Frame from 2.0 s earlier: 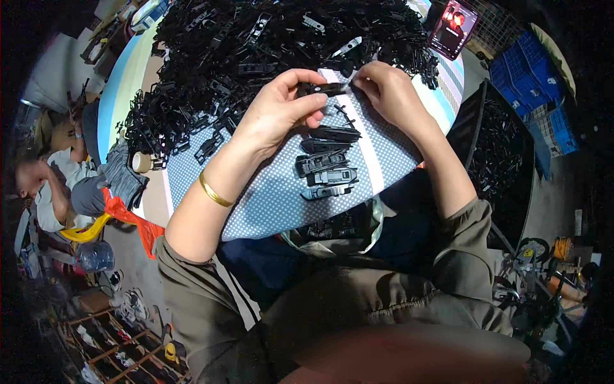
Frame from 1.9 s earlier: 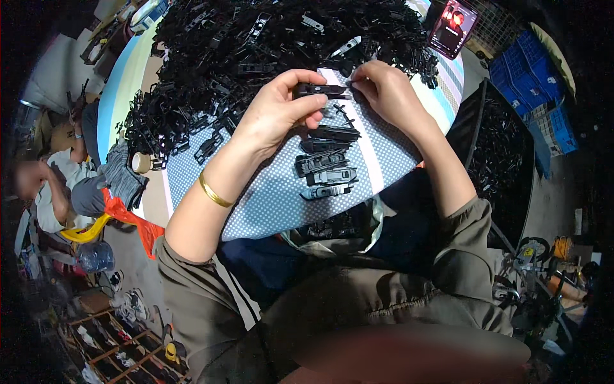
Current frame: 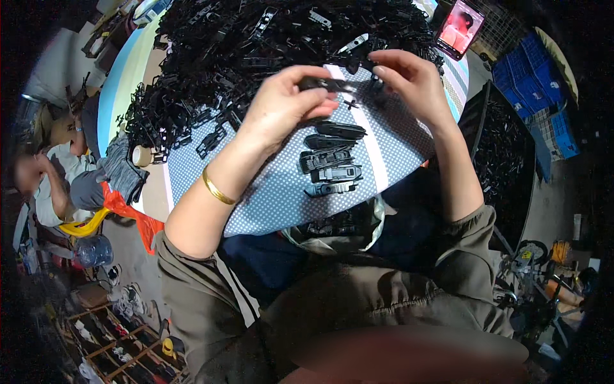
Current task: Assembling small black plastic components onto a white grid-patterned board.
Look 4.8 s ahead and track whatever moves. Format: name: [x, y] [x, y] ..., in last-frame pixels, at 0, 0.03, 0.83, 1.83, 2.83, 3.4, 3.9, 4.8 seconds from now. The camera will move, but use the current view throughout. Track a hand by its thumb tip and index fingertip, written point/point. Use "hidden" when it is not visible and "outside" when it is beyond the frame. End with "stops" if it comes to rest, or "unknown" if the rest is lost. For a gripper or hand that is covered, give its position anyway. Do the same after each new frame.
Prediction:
small black plastic offcut: [376, 84] [376, 84] [369, 95] hidden hidden hidden hidden hidden
left hand: [324, 90]/[326, 75] [330, 95]/[332, 80] [312, 82]/[322, 75] [321, 85]/[332, 77] [308, 68]/[313, 56] [297, 83]/[304, 74] [308, 83]/[315, 76] [310, 93]/[322, 80]
right hand: [373, 72]/[368, 60] [373, 72]/[368, 60] [381, 101]/[377, 84] [360, 101]/[356, 87] [341, 111]/[335, 91] [381, 116]/[380, 111] unknown

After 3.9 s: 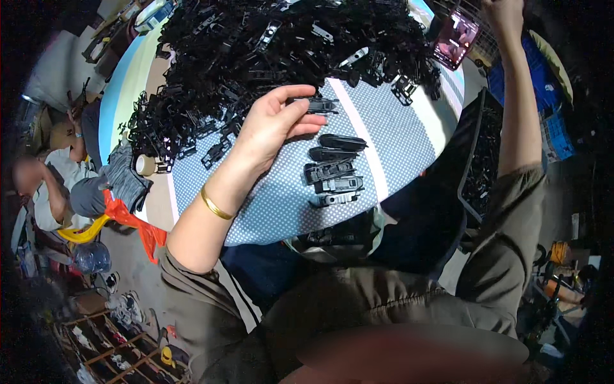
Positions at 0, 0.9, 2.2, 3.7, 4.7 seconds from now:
black plastic toy-car shell: [316, 106] [322, 109] [335, 159] [346, 162] [346, 162]
black plastic toy-car shell: hidden hidden hidden [334, 111] [316, 112]
left hand: [305, 99]/[311, 91] [308, 108]/[318, 95] [339, 157]/[348, 149] [311, 110]/[320, 104] [308, 107]/[315, 93]
right hand: outside [341, 107]/[336, 96] [352, 63]/[345, 54] [364, 118]/[360, 107] [339, 112]/[329, 92]

